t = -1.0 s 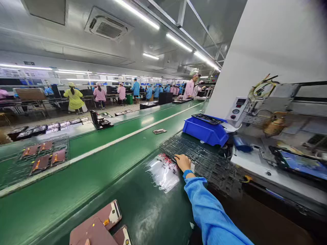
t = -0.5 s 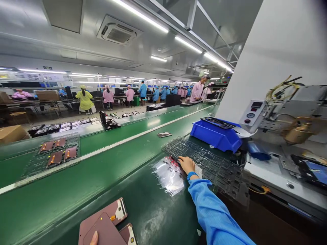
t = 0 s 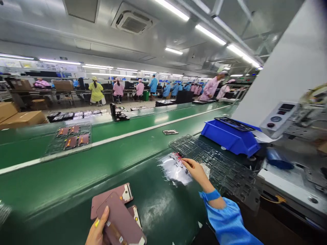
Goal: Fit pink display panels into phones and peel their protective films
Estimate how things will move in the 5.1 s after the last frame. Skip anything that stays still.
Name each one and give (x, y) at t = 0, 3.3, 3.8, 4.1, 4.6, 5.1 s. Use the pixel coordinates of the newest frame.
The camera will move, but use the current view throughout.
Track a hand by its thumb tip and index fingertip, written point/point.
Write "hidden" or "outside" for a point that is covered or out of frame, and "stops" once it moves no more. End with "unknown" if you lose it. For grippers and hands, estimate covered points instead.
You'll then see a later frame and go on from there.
pink display panel: (121, 220) hidden (114, 238) (139, 207) (124, 219) (149, 187)
left hand: (114, 206)/(117, 203) outside outside/(108, 233) (128, 228)/(131, 207) (115, 216)/(119, 210) (104, 212)/(112, 207)

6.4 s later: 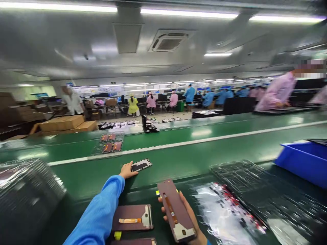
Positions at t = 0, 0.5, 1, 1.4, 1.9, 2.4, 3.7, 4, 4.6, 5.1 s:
pink display panel: (176, 210) (178, 208) (177, 204) (153, 225) (140, 229) outside stops
phone body frame: (141, 165) (113, 173) (97, 206) outside outside outside outside (126, 244) (125, 244) (128, 244)
left hand: (136, 169)/(134, 164) (112, 171)/(109, 168) (86, 213)/(87, 204) (103, 243)/(116, 209) outside/(120, 211) outside/(125, 216) outside/(126, 215) outside/(125, 216) outside/(124, 217) (113, 221)/(125, 219)
right hand: (175, 192)/(162, 196) (180, 207)/(170, 202) (179, 202)/(167, 194) outside/(150, 204) outside/(138, 220) outside/(128, 234) outside/(126, 235) outside/(125, 235) outside/(126, 239) (140, 233)/(136, 217)

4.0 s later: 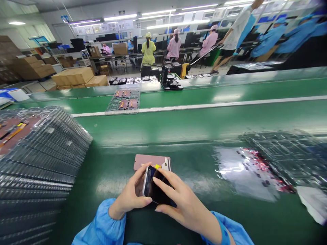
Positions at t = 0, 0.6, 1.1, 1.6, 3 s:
pink display panel: (161, 187) (159, 189) (157, 185) (157, 173) (155, 158)
phone body frame: (158, 189) (157, 189) (157, 187) (157, 173) (155, 159)
left hand: (150, 202)/(151, 165) (150, 207)/(151, 166) (138, 165)/(149, 165) (147, 170)/(154, 164) (155, 182)/(147, 192)
right hand: (159, 206)/(154, 179) (158, 214)/(154, 181) (167, 178)/(159, 165) (168, 176)/(162, 182) (171, 173)/(161, 173)

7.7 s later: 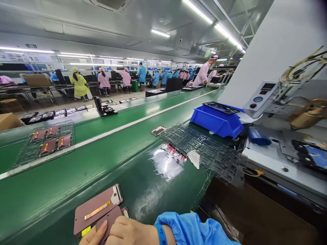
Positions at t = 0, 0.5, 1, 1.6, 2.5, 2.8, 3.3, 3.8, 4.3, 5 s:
pink display panel: (108, 225) (104, 226) (100, 228) (136, 196) (146, 174) (146, 173) (141, 185) (117, 212) (114, 229) (111, 231)
phone body frame: (158, 131) (158, 131) (158, 131) (158, 131) (137, 137) (130, 148) (89, 221) outside (96, 241) (93, 243)
clear protective film: hidden (153, 207) (167, 162) hidden hidden hidden hidden hidden hidden hidden
right hand: outside (174, 175)/(172, 182) (178, 154)/(180, 156) (140, 170)/(124, 200) (150, 158)/(132, 169) (151, 159)/(134, 165) (144, 182)/(134, 170) (122, 238)/(113, 204) outside/(107, 219) outside/(106, 222)

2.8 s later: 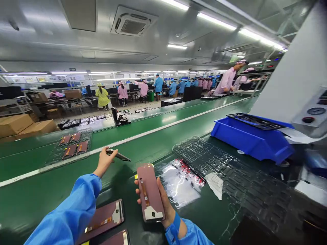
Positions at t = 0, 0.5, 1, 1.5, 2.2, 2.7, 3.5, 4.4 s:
pink display panel: (150, 193) (141, 207) (114, 232) outside outside outside outside outside
phone body frame: (136, 161) (80, 238) outside outside outside outside outside outside
right hand: (157, 177)/(139, 181) (144, 205)/(137, 187) outside/(111, 222) outside/(104, 237) outside/(103, 240) outside/(103, 242) outside outside

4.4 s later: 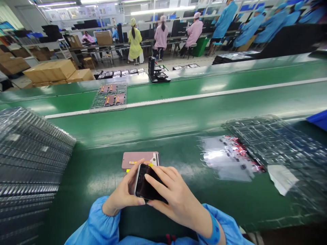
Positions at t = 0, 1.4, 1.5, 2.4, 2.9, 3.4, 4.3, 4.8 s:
pink display panel: (152, 184) (162, 191) (159, 187) (153, 150) (152, 150) (153, 150) (154, 153) (151, 158)
phone body frame: (151, 185) (162, 192) (159, 188) (153, 150) (152, 151) (153, 151) (154, 153) (151, 159)
left hand: (142, 203)/(143, 161) (151, 183)/(160, 180) (148, 179)/(157, 176) (146, 178)/(146, 186) (146, 176)/(144, 186) (146, 174)/(144, 185) (146, 174)/(146, 183) (140, 169)/(146, 162)
right hand: (149, 200)/(146, 177) (175, 158)/(176, 169) (175, 158)/(171, 167) (165, 173)/(159, 162) (166, 173)/(159, 160) (164, 172)/(158, 163) (169, 167)/(158, 164) (164, 171)/(160, 177)

